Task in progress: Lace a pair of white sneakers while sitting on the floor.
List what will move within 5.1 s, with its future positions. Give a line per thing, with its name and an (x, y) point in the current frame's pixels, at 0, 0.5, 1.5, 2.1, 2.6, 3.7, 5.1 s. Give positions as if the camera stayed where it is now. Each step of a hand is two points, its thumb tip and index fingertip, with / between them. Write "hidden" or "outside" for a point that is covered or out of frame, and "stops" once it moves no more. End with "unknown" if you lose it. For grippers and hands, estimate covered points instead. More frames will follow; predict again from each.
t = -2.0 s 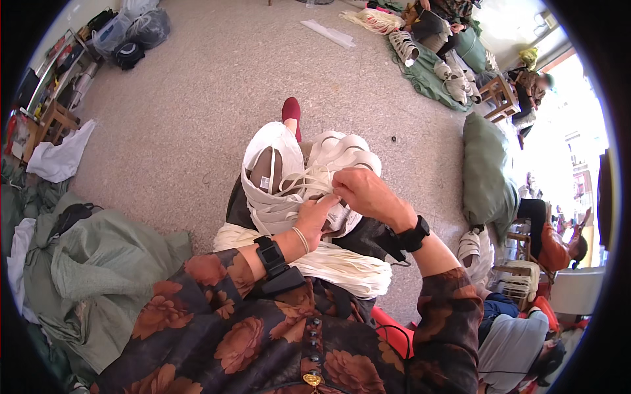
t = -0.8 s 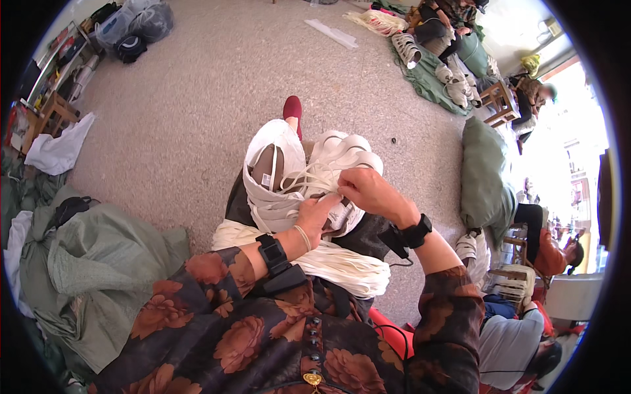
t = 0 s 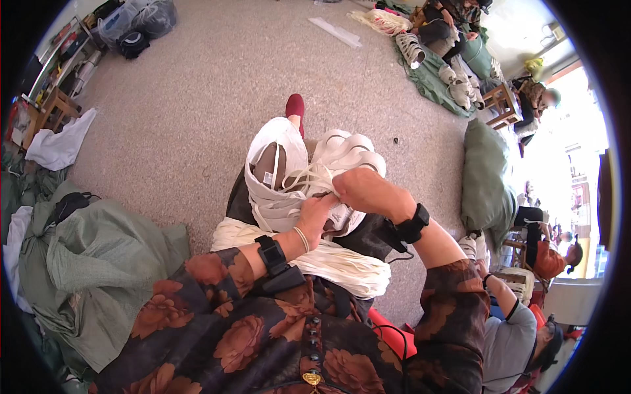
white sneaker upper: (344, 171) (344, 176) (350, 181) (345, 181) (355, 183) (345, 181) (345, 180)
white shoelace: (319, 179) (333, 184) (347, 197) (345, 196) (354, 202) (344, 198) (341, 198)
left hand: (338, 196)/(342, 198) (340, 198)/(344, 198) (319, 200)/(316, 196) (322, 188)/(318, 184) (342, 188)/(342, 180) (340, 224)/(345, 211) (299, 204)/(299, 202)
right hand: (344, 193)/(346, 193) (358, 202)/(364, 205) (378, 225)/(381, 226) (356, 219)/(358, 227) (388, 230)/(379, 234) (358, 219)/(357, 220) (351, 222)/(361, 211)

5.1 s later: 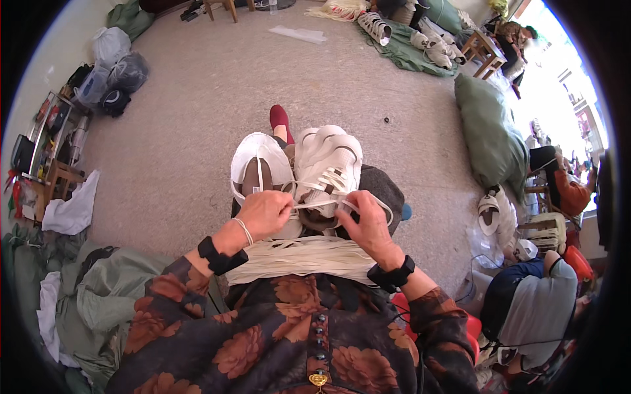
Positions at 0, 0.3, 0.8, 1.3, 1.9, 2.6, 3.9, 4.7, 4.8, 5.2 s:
white shoelace: (328, 192) (335, 186) (331, 190) (326, 199) (332, 184) (334, 181) (337, 184) (330, 176) stops
left hand: (289, 209)/(289, 207) (320, 201)/(323, 203) (309, 191)/(308, 200) (217, 247)/(213, 247) (300, 188)/(308, 179) (302, 180)/(309, 172) (316, 179)/(316, 182) (312, 189)/(314, 178) stops
right hand: (345, 213)/(352, 199) (353, 198)/(357, 192) (338, 212)/(348, 208) (339, 210)/(348, 204) (349, 199)/(352, 189) (364, 174)/(359, 174) (377, 177)/(375, 169) (320, 192)/(326, 191) (318, 189)/(326, 188) (332, 192)/(333, 191)

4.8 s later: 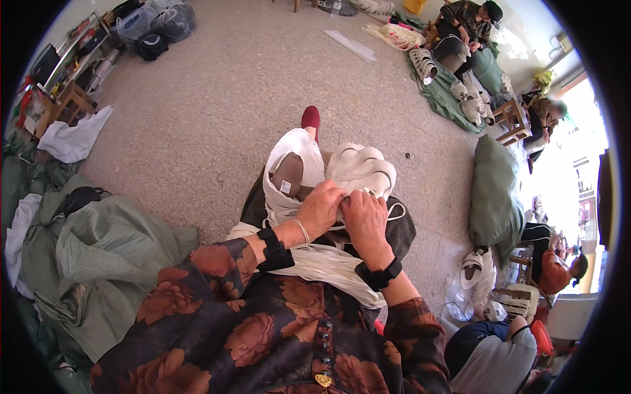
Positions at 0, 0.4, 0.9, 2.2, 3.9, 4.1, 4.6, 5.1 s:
white sneaker upper: (359, 182) (361, 183) (358, 189) (359, 191) (360, 190) (361, 190) (360, 191) (374, 195)
white shoelace: (359, 193) (361, 193) (363, 208) (361, 211) (362, 203) (361, 203) (362, 206) (370, 213)
left hand: (340, 199)/(344, 192) (342, 198)/(344, 191) (345, 198)/(344, 191) (329, 203)/(338, 200) (350, 226)/(355, 219) (347, 224)/(356, 219) (345, 220)/(355, 215) (292, 161)/(296, 159)
right hand: (345, 203)/(352, 204) (357, 210)/(358, 208) (410, 272)/(412, 270) (382, 249)/(389, 254) (369, 230)/(374, 228) (364, 222)/(366, 218) (374, 230)/(373, 231) (458, 269)/(443, 283)

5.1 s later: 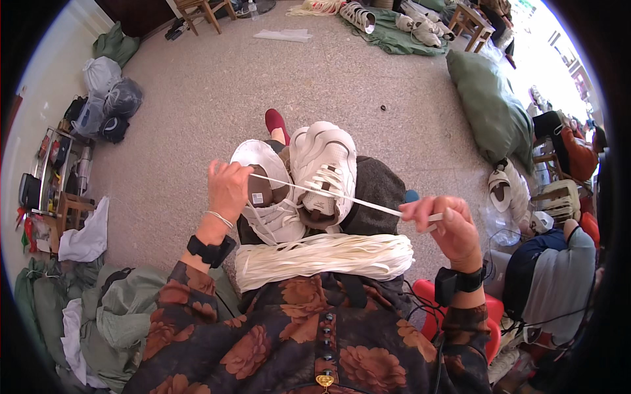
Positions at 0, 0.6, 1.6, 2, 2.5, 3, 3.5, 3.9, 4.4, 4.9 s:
left hand: (250, 174)/(253, 170) (330, 210)/(330, 204) (334, 208)/(338, 199) (336, 207)/(339, 200) (290, 225)/(289, 224) (308, 228)/(303, 227) (312, 193)/(306, 189) (318, 184)/(310, 171) (324, 212)/(320, 205) (321, 210)/(318, 208)
right hand: (446, 210)/(439, 231) (457, 177)/(450, 171) (351, 206)/(354, 206) (351, 207)/(354, 205) (348, 211)/(354, 201) (346, 206)/(346, 206) (337, 202)/(340, 199) (347, 217)/(347, 217) (352, 217)/(356, 220) (365, 224)/(363, 227)

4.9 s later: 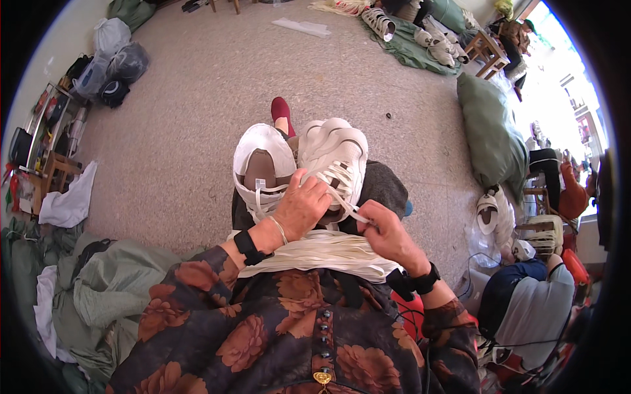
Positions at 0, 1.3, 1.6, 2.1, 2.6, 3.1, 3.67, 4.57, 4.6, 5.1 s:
white shoelace: (338, 191) (338, 186) (339, 183) (328, 186) (335, 177) (338, 182) (335, 175) (335, 177) (328, 178) (337, 184)
left hand: (326, 205)/(323, 203) (314, 203)/(319, 193) (317, 192)/(324, 186) (283, 178)/(292, 170) (269, 167)/(277, 164) (305, 172)/(304, 171) (319, 183)/(317, 181) (315, 184)/(314, 182) (313, 184)/(311, 182) (317, 164)/(321, 164)
right hand: (369, 226)/(367, 228) (344, 212)/(354, 208) (354, 204)/(353, 205) (331, 191)/(334, 177) (374, 182)/(368, 190) (382, 150)/(378, 152) (338, 134)/(334, 126) (332, 197)/(340, 198) (337, 204)/(345, 205) (369, 241)/(373, 242)

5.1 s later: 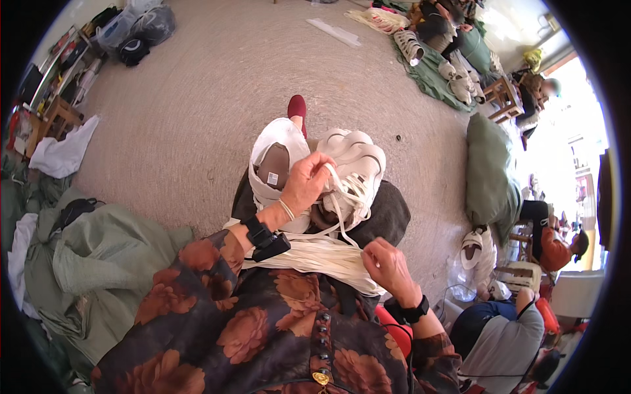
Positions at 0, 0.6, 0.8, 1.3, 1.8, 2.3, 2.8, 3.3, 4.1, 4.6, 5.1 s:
white sneaker upper: (349, 177) (348, 179) (349, 177) (349, 177) (349, 176) (348, 177) (349, 177) (347, 180) (289, 163) stops
white shoelace: (347, 194) (342, 196) (343, 193) (345, 196) (343, 197) (341, 196) (342, 194) (336, 194) (285, 194) (305, 187) (293, 190)
left hand: (332, 171)/(335, 172) (331, 173)/(331, 180) (329, 171)/(333, 182) (325, 184)/(328, 185) (332, 191)/(330, 186) (323, 193)/(322, 185) (319, 180)/(320, 179) (297, 207)/(284, 197) (298, 226)/(306, 213) (297, 205)/(301, 198) (320, 231)/(316, 234)
right hand: (367, 254)/(370, 256) (338, 242)/(344, 241) (336, 241)/(341, 242) (366, 221)/(371, 216) (350, 229)/(355, 226) (360, 226)/(363, 217) (361, 219)/(358, 211) (359, 217)/(371, 206) (318, 174)/(314, 164) (341, 236)/(343, 236) (344, 235)/(345, 235)

